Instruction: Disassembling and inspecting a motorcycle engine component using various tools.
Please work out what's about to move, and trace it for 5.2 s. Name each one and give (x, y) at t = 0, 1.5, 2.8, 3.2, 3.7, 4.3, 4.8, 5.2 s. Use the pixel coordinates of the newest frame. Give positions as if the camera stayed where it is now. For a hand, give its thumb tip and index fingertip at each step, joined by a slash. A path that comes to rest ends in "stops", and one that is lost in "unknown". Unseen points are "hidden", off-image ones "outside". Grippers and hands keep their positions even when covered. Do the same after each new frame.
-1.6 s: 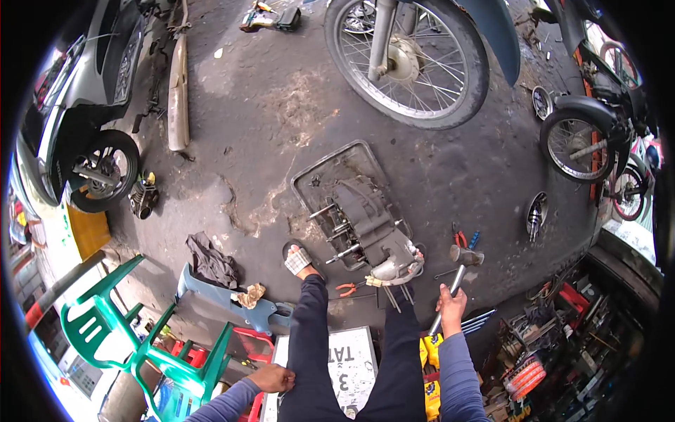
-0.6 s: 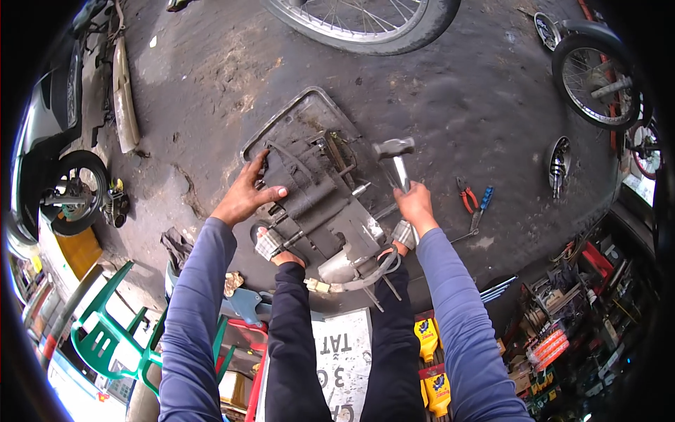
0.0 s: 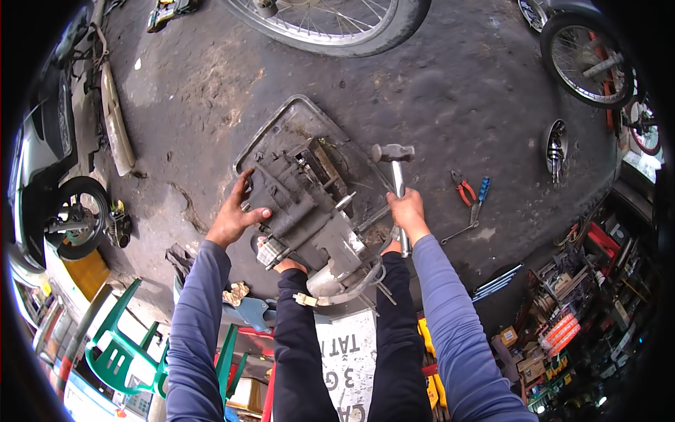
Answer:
steel-handled hammer: (397, 173) (398, 211) (393, 183) (371, 178) (368, 178) (354, 178) (401, 152) (420, 138)
motorcycle engine crankcase: (308, 214) (317, 207) (291, 218) (317, 215) (307, 217) (310, 214) stops
long gearshift shaft: hidden (318, 205) (284, 192) (289, 224) (272, 222) (287, 221) (270, 241) (227, 277)
left hand: (271, 212)/(251, 170) (300, 223)/(288, 209) (269, 206)/(262, 199) (282, 235)/(278, 226) (271, 225)/(271, 215) (268, 222)/(280, 224) (242, 245)/(244, 258) (201, 290)/(217, 298)
right hand: (387, 196)/(396, 199) (433, 229)/(433, 223) (411, 196)/(418, 202) (379, 201)/(390, 204) (383, 201)/(392, 199) (371, 193)/(384, 187) (406, 165)/(415, 164) (443, 175)/(453, 174)

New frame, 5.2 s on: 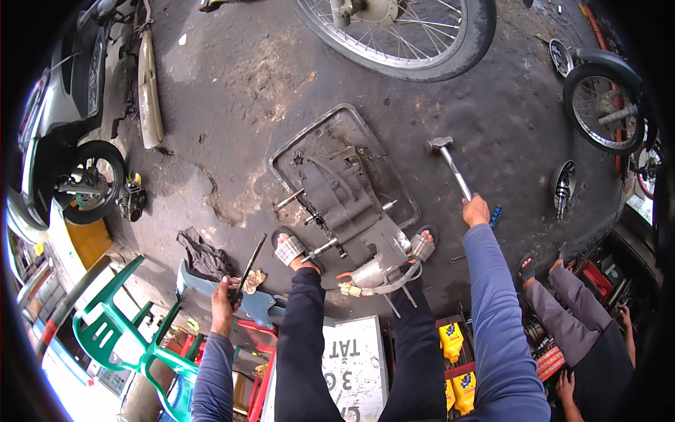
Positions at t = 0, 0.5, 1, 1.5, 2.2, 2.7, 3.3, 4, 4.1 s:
long gearshift shaft: (249, 267) (221, 209) (304, 141) hidden hidden hidden hidden hidden hidden
flat dark shift lever arm: hidden hidden hidden hidden hidden (326, 228) (297, 233) (310, 144) (308, 155)
left hand: (223, 276)/(237, 286) (189, 209)/(200, 231) (288, 133)/(277, 151) (298, 126)/(295, 124) (312, 201)/(317, 200) (305, 193)/(316, 192) (291, 195)/(294, 189) (298, 153)/(301, 147) (303, 154)/(305, 147)
right hand: (464, 198)/(472, 199) (432, 305)/(431, 309) (398, 307)/(391, 307) (389, 311)/(386, 307) (292, 275)/(298, 267) (319, 231)/(332, 224) (299, 238)/(300, 246) (290, 280)/(297, 267) (290, 286)/(298, 273)

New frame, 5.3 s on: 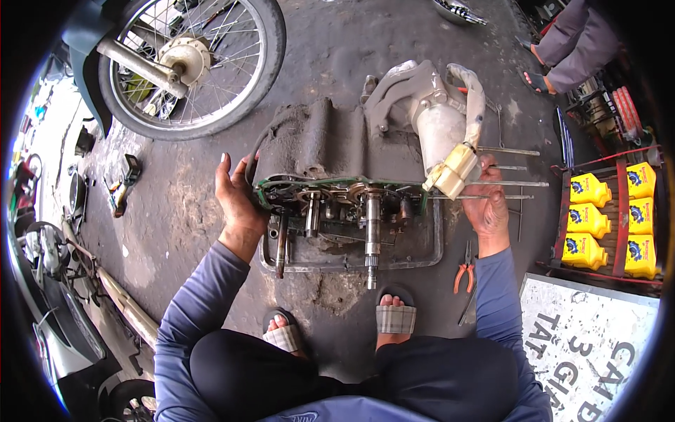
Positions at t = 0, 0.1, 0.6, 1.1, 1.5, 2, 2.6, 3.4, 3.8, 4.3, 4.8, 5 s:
motorcycle engine crankcase: (346, 158) (347, 158) (346, 163) (343, 172) (346, 171) (341, 165) (340, 173) (332, 179) (337, 177) (338, 185) stops
left hand: (223, 156)/(255, 157) (223, 157)/(256, 158) (227, 145)/(264, 144) (232, 141)/(266, 148) (232, 142)/(266, 147) (219, 145)/(263, 143) (206, 155)/(266, 154) (222, 151)/(270, 172) (227, 161)/(264, 175) (213, 188)/(234, 190) (326, 416)/outside (300, 421)/outside
right hand: (499, 196)/(482, 162) (515, 196)/(484, 151) (496, 181)/(476, 154) (482, 179)/(474, 153) (483, 179)/(475, 154) (523, 161)/(478, 130) (544, 155)/(511, 165) (475, 151)/(460, 170) (479, 155)/(462, 172) (521, 202)/(492, 200) (434, 277)/(429, 275) (406, 271)/(399, 267)

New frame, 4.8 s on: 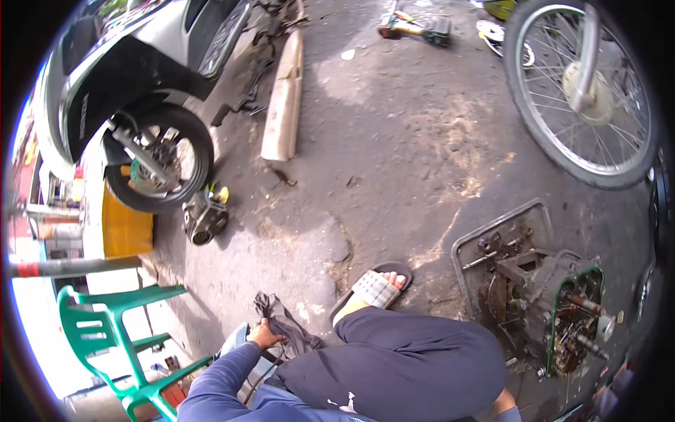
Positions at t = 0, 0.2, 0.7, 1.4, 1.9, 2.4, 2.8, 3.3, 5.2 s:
dark grey rag: (285, 325) (287, 334) (407, 171) (436, 180) (424, 192) (408, 201) (409, 196) (423, 171) (374, 151)
yellow-handled screwdriver: (402, 16) (402, 16) (402, 16) (402, 16) (402, 16) (405, 0) outside (451, 159) (552, 378)
left hand: (284, 337)/(265, 324) (266, 316)/(260, 312) (368, 224)/(395, 193) (461, 121)/(456, 126) (403, 33)/(403, 32) (408, 35)/(412, 32) outside (462, 134)/(468, 144) (569, 265)/(560, 245)
right hand: (473, 381)/(471, 375) (481, 363)/(478, 354) (397, 204)/(373, 187) (440, 179)/(443, 187) (432, 189)/(440, 191) (396, 194)/(402, 206) (394, 195)/(407, 198) (418, 177)/(423, 179) (512, 391)/(530, 384)

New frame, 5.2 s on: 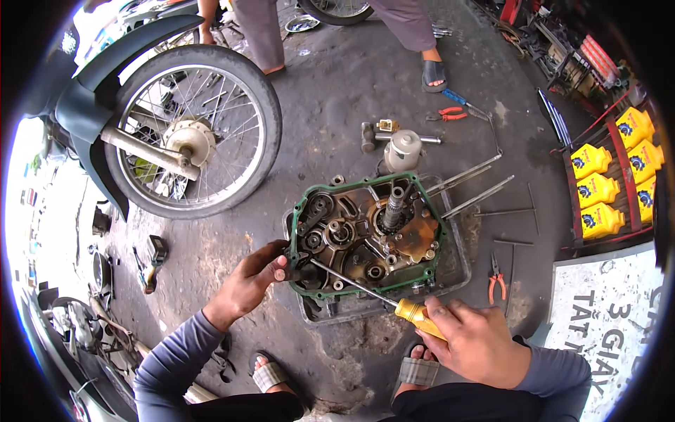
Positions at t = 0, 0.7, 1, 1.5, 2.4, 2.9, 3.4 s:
dark grey rag: (223, 357) (223, 357) (223, 357) (223, 357) (223, 357) (223, 347) (244, 332)
yellow-handled screwdriver: (399, 307) (393, 303) (396, 309) (427, 334) (441, 341) hidden hidden
orange-handled snap ring pliers: hidden hidden hidden hidden hidden (327, 205) (332, 183)
left hand: (287, 259)/(287, 245) (284, 260)/(287, 243) (282, 259)/(288, 242) (291, 293)/(295, 278) (260, 312)/(263, 303) (225, 351)/(217, 344) (250, 330)/(241, 326)
right hand: (423, 334)/(428, 303) (418, 333)/(427, 304) (412, 333)/(424, 313) (442, 348)/(445, 331) (448, 358)/(448, 340) (318, 322)/(320, 312) (327, 192)/(336, 189)

